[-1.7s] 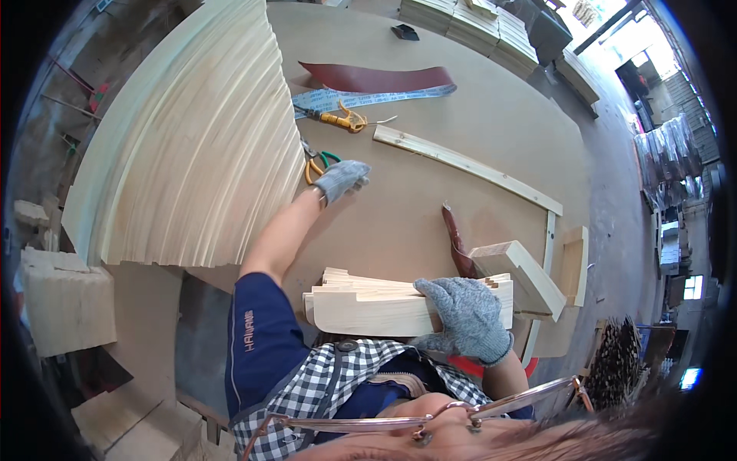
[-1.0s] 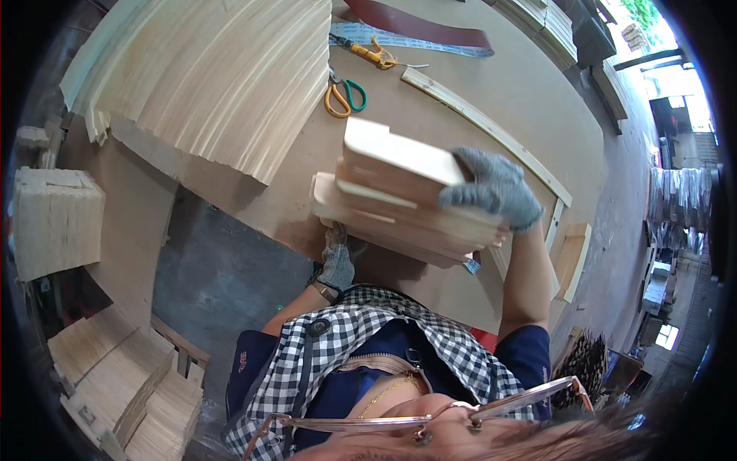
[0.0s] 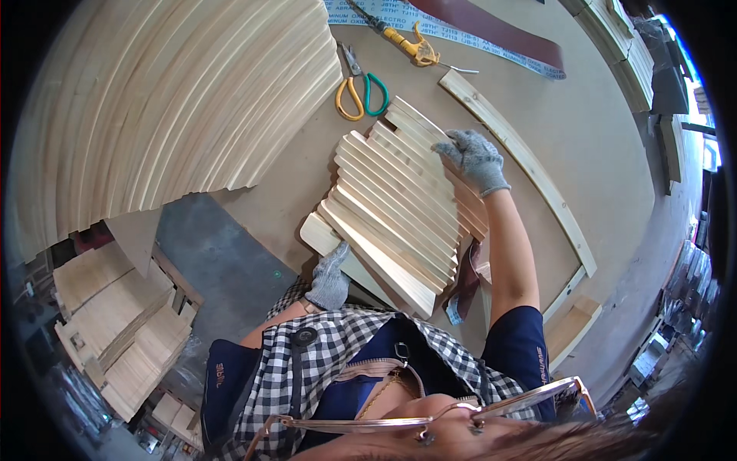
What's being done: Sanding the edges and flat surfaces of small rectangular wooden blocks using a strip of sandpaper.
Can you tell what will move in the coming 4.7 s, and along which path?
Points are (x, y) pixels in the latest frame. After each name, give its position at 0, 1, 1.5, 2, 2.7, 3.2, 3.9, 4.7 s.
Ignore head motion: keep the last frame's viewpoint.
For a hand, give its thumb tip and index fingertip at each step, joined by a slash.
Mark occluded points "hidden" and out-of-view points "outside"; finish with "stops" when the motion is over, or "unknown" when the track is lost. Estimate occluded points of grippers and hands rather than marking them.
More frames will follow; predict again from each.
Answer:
stack of small wooden blocks: (394, 207) (405, 197) (403, 197) (401, 197) (401, 200) (398, 196) (397, 189) (410, 191)
left hand: (356, 269)/(339, 243) (373, 249)/(365, 223) (353, 252)/(357, 230) (366, 253)/(350, 225) (355, 258)/(352, 224) (364, 252)/(352, 213) (358, 256)/(353, 203) (312, 163)/(314, 137)
right hand: (437, 146)/(448, 136) (446, 126)/(451, 125) (445, 124)/(451, 123) (442, 123)/(449, 126) (438, 121)/(446, 124) (432, 121)/(441, 125) (434, 122)/(442, 125) (511, 162)/(524, 163)

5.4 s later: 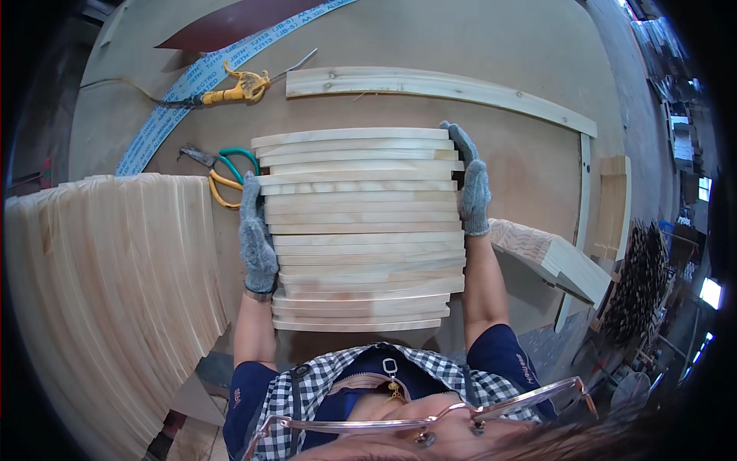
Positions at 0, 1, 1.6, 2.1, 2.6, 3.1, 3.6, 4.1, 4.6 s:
scissors with green and yellow handles: (225, 169) (225, 169) (225, 169) (225, 169) (225, 169) (225, 169) (225, 169) (219, 169) (212, 144)
left hand: (245, 214)/(253, 179) (245, 174)/(244, 146) (277, 294)/(268, 251) (249, 253)/(252, 208) (230, 235)/(243, 189) (219, 213)/(232, 172) (230, 175)/(240, 142) (250, 192)/(242, 168) (243, 153)/(237, 136)
right hand: (477, 160)/(453, 128) (497, 188)/(474, 139) (475, 272)/(465, 230) (484, 302)/(463, 248) (496, 250)/(461, 198) (513, 191)/(474, 139) (493, 163)/(449, 120) (480, 160)/(453, 122) (463, 165)/(465, 139)

